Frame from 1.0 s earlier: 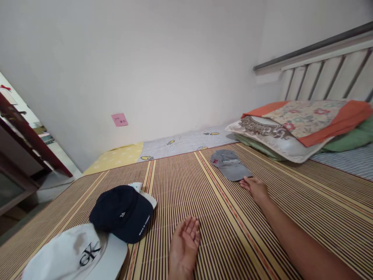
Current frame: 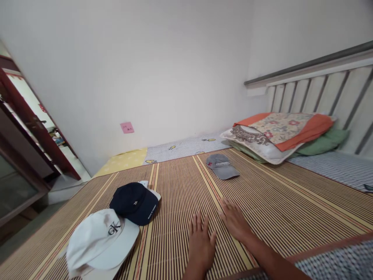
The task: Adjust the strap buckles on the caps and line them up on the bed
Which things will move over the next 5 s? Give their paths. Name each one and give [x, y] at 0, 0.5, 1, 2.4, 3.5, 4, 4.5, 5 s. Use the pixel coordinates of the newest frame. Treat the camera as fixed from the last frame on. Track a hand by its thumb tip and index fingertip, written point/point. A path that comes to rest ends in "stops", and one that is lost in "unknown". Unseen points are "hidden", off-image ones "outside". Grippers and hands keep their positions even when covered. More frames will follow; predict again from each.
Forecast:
navy baseball cap: [134, 202] [134, 202] [134, 202] [134, 202] [134, 202] [132, 199] [188, 204] [194, 212]
left hand: [215, 231]/[207, 214] [215, 243]/[207, 224] [214, 242]/[206, 224] [211, 244]/[205, 226] [149, 224]/[148, 220] [144, 212]/[143, 212] [186, 230]/[182, 232] [178, 206]/[178, 204]
right hand: [220, 212]/[219, 200] [220, 215]/[219, 203] [221, 215]/[220, 203] [196, 209]/[192, 204] [192, 215]/[187, 207] [190, 213]/[187, 208] [203, 190]/[194, 192] [208, 190]/[202, 190]

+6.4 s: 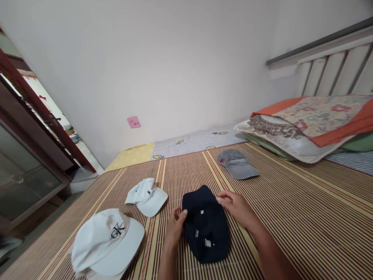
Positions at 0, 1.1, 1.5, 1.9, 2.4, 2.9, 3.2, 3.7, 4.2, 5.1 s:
navy baseball cap: [206, 225] [201, 223] [202, 220] [201, 219] [199, 218] [201, 215] [203, 217] [200, 214] stops
left hand: [187, 210]/[184, 208] [180, 212]/[180, 206] [187, 225]/[194, 213] [187, 233]/[191, 223] [182, 227]/[184, 226] [187, 218]/[187, 222] [188, 218]/[188, 224] [183, 219]/[185, 222] [184, 220]/[185, 223] [184, 220]/[186, 226]
right hand: [218, 198]/[217, 198] [204, 214]/[202, 210] [205, 218]/[201, 210] [204, 235]/[200, 228] [207, 226]/[204, 223] [215, 211]/[206, 197] [215, 201]/[207, 196] [201, 231]/[193, 221] [204, 218]/[201, 218] [205, 224]/[203, 228]

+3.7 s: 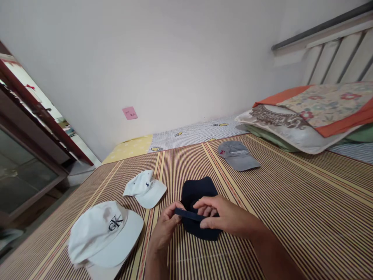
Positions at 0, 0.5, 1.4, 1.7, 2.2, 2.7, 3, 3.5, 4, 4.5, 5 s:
left hand: [182, 212]/[184, 215] [183, 213]/[185, 216] [183, 213]/[186, 218] [184, 213]/[186, 219] [186, 213]/[189, 218] [193, 216]/[193, 219] [193, 216]/[193, 220] [195, 215]/[197, 220] [200, 215]/[198, 220] [196, 211]/[196, 219] [181, 203]/[195, 215]
right hand: [202, 224]/[193, 214] [205, 211]/[202, 211] [206, 217]/[203, 221] [207, 218]/[203, 221] [203, 216]/[201, 221] [202, 218]/[201, 222] [202, 221]/[200, 218] [208, 222]/[205, 226] [207, 220]/[203, 221] [216, 218]/[214, 218] [212, 216]/[215, 219]

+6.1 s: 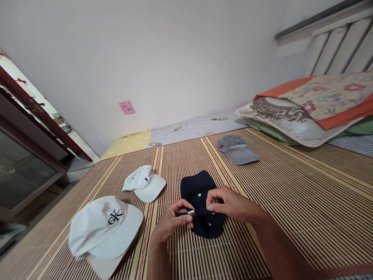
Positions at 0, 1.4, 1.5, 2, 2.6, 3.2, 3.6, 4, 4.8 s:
navy baseball cap: [202, 204] [203, 204] [203, 204] [203, 205] [202, 205] [200, 205] [190, 200] [186, 198] [204, 211]
left hand: [194, 217]/[193, 211] [190, 210]/[187, 212] [190, 209]/[187, 212] [181, 202]/[185, 204] [186, 209]/[187, 195] [182, 205]/[185, 201] unknown
right hand: [209, 207]/[211, 212] [216, 206]/[215, 207] [215, 208]/[214, 208] [217, 190]/[213, 191] [221, 189]/[209, 182] [217, 190]/[210, 189] [215, 195]/[207, 191] [216, 197]/[203, 190] [220, 171]/[197, 182]

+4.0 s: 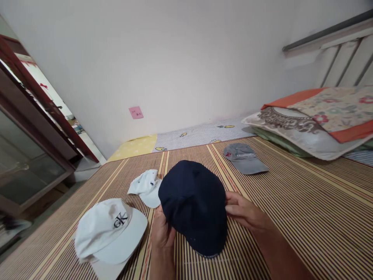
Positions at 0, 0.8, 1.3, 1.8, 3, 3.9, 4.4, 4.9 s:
navy baseball cap: [194, 205] [213, 221] [209, 221] [207, 221] [213, 218] [207, 218] [208, 219] [210, 221]
left hand: [172, 200]/[170, 189] [181, 210]/[197, 207] [176, 202]/[191, 194] [176, 199]/[189, 189] [180, 199]/[197, 187] [175, 202]/[189, 190] [175, 200]/[189, 188] [169, 203]/[187, 190]
right hand: [226, 207]/[212, 199] [229, 180]/[206, 189] [229, 179]/[203, 184] [222, 183]/[197, 190] [228, 182]/[211, 183] [227, 183]/[207, 191] [228, 180]/[208, 185] [227, 182]/[205, 185]

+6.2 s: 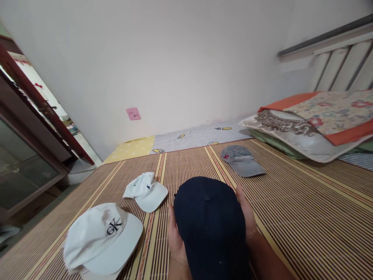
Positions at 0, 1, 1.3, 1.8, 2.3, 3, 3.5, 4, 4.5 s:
navy baseball cap: [210, 226] [186, 224] [192, 208] [201, 213] [200, 212] [176, 198] [202, 170] [211, 155] [208, 162]
left hand: [178, 206]/[190, 195] [154, 203]/[164, 191] [171, 200]/[183, 195] [178, 200]/[192, 195] [176, 200]/[189, 193] [154, 203]/[165, 191] [199, 206]/[203, 211] [209, 217]/[212, 220] [210, 218]/[212, 220]
right hand: [232, 183]/[207, 189] [209, 225]/[195, 206] [212, 211]/[200, 195] [222, 185]/[210, 180] [221, 186]/[203, 184] [203, 217]/[192, 211] [223, 188]/[221, 177] [222, 169]/[224, 164] [224, 167]/[222, 167]

